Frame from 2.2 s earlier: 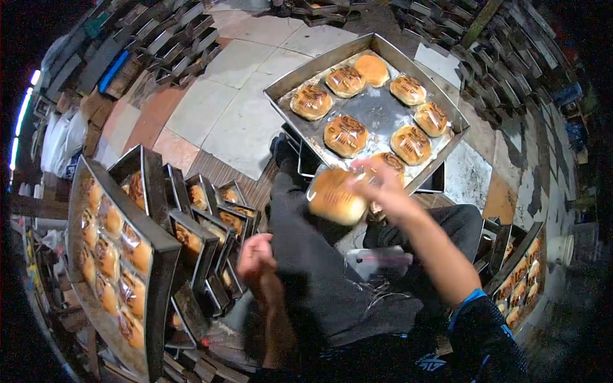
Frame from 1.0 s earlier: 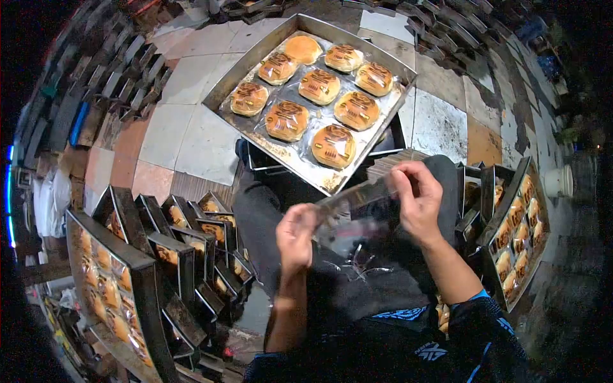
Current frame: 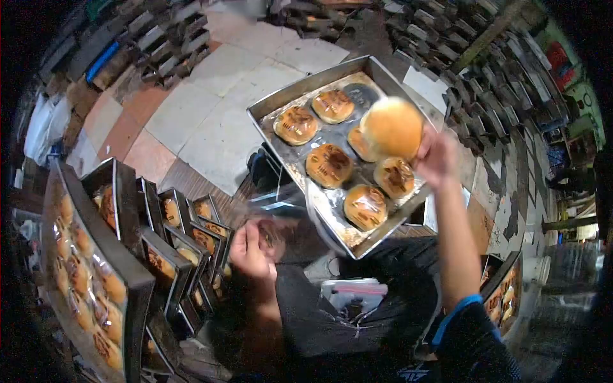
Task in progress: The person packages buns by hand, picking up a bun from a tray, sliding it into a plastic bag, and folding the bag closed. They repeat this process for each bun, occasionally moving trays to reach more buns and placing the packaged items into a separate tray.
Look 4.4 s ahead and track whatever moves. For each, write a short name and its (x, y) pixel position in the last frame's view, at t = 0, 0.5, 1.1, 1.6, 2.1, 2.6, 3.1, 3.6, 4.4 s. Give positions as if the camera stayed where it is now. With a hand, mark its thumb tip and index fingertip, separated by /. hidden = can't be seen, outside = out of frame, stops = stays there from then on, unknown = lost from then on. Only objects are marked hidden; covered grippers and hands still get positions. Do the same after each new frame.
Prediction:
metal baking tray of wrapped buns: (345, 153) (345, 153) (345, 153) (345, 153) (345, 153) (345, 153) (345, 153) (345, 153) (360, 148)
round golden bun: (393, 129) (363, 306) (301, 312) (319, 278) (345, 326) (280, 302) (277, 284) (279, 304) (379, 95)
clear printed plastic bag: (283, 230) (313, 280) (300, 305) (332, 303) (347, 326) (281, 304) (277, 286) (275, 305) (379, 95)
left hand: (252, 224)/(257, 223) (305, 302)/(303, 267) (272, 352)/(302, 289) (284, 292)/(314, 259) (301, 307)/(324, 282) (256, 316)/(253, 310) (242, 299)/(243, 299) (227, 297)/(236, 293) (298, 280)/(291, 284)
right hand: (421, 133)/(410, 129) (376, 332)/(377, 308) (365, 375)/(360, 374) (347, 371)/(350, 366) (363, 340)/(373, 334) (324, 289)/(324, 287) (314, 265)/(318, 275) (291, 310)/(279, 277) (361, 236)/(367, 219)

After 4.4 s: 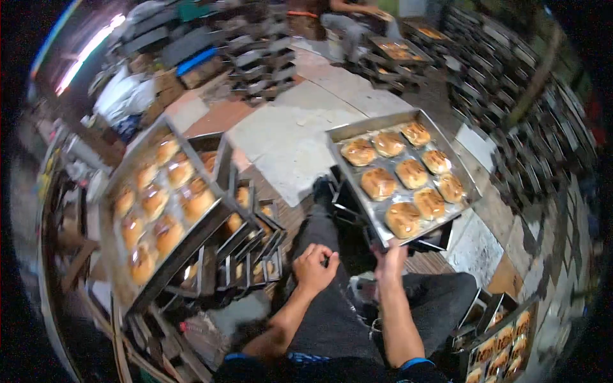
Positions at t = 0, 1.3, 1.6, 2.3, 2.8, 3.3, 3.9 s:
metal baking tray of wrapped buns: (403, 178) (143, 185) stops
bun with burnt underside: hidden (427, 222) (427, 222) (427, 222) (427, 222) (428, 223) (394, 270)
clear printed plastic bag: hidden hidden (384, 292) (387, 287) (380, 261) (350, 245) (367, 257)
left hand: (336, 255)/(329, 257) (367, 282)/(368, 275) (378, 286)/(376, 284) (385, 285)/(383, 276) (351, 241)/(352, 241) (318, 220)/(321, 227) (350, 236)/(348, 238)
right hand: (390, 236)/(398, 228) (324, 282)/(300, 289) (398, 290)/(400, 282) (398, 287)/(401, 283) (419, 262)/(418, 260) (437, 206)/(440, 217) (408, 275)/(406, 259)

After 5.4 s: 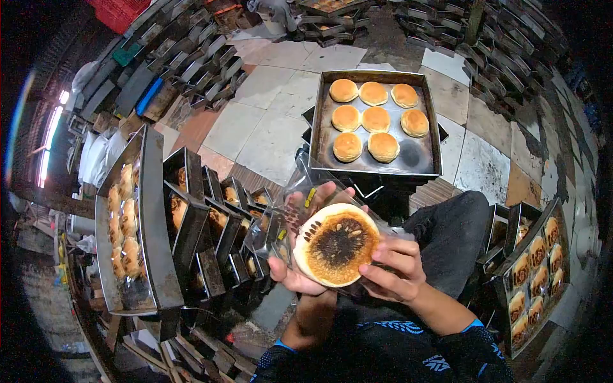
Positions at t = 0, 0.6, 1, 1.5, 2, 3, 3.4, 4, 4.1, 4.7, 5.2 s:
bun with burnt underside: (337, 245) (475, 280) (451, 372) (406, 326) (406, 326) (406, 326) hidden hidden hidden hidden hidden
clear printed plastic bag: (311, 225) (440, 241) (422, 197) (430, 128) (415, 115) (349, 114) (346, 153) (299, 201) (302, 204) (327, 182) (351, 185)
bun in printed wrapper: hidden hidden (450, 376) (450, 376) (450, 376) (442, 347) (460, 324) (413, 153) stops
round golden bun: (414, 123) (414, 123) (414, 123) (414, 123) (414, 123) (414, 123) (414, 123) (414, 123) (414, 123) (417, 125) (379, 187)
left hand: (265, 261)/(299, 188) (436, 219)/(435, 219) (423, 183)/(420, 181) (426, 135)/(413, 126) (407, 137)/(401, 116) (340, 116)/(339, 117) (326, 156)/(329, 158) (275, 186)/(282, 181) (277, 183)/(283, 178) (285, 172)/(294, 170) (327, 180)/(331, 175)
right hand: (363, 270)/(363, 270) (493, 297)/(492, 292) (466, 368)/(460, 363) (410, 328)/(414, 333) (397, 335)/(401, 337) (461, 349)/(461, 345) (473, 356)/(475, 350) (400, 152)/(403, 152) (403, 128)/(406, 126) (412, 109)/(417, 111) (394, 197)/(389, 181)

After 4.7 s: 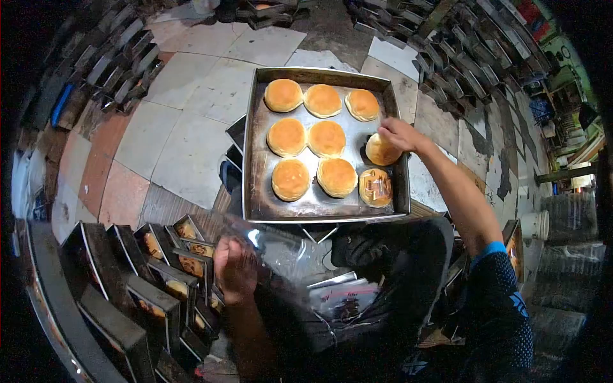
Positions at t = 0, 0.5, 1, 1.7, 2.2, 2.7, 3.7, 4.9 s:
clear printed plastic bag: (278, 254) (311, 259) outside (272, 313) (333, 340) (270, 300) (324, 213) (377, 142)
round golden bun: (382, 149) (364, 286) outside (282, 326) (339, 352) (269, 304) (324, 215) (377, 142)
left hand: (218, 246)/(229, 240) (290, 279)/(289, 260) outside (256, 345)/(293, 307) (303, 357)/(295, 350) (251, 325)/(249, 323) (275, 301)/(273, 293) (240, 253)/(243, 250)
right hand: (378, 129)/(382, 130) (384, 300)/(375, 274) outside outside (362, 344)/(363, 339) (287, 304)/(288, 302) (340, 209)/(344, 198) (360, 111)/(363, 104)

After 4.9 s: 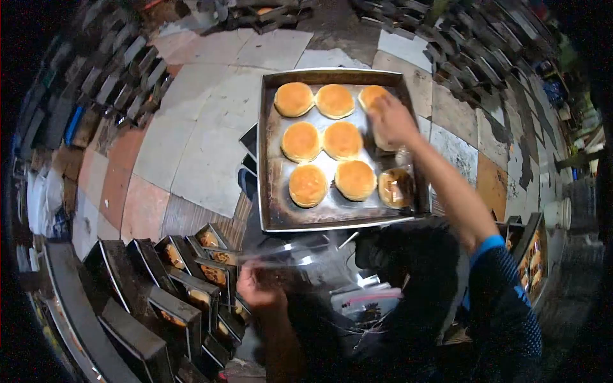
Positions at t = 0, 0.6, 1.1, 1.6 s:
round golden bun: (374, 100) (402, 141) (326, 331) (338, 316)
clear printed plastic bag: (299, 264) (300, 241) (337, 368) (353, 366)
left hand: (257, 264)/(261, 261) (253, 253)/(262, 251) outside/(313, 327) (302, 371)/(327, 331)
right hand: (373, 110)/(375, 102) (433, 131)/(408, 133) (361, 379)/outside outside

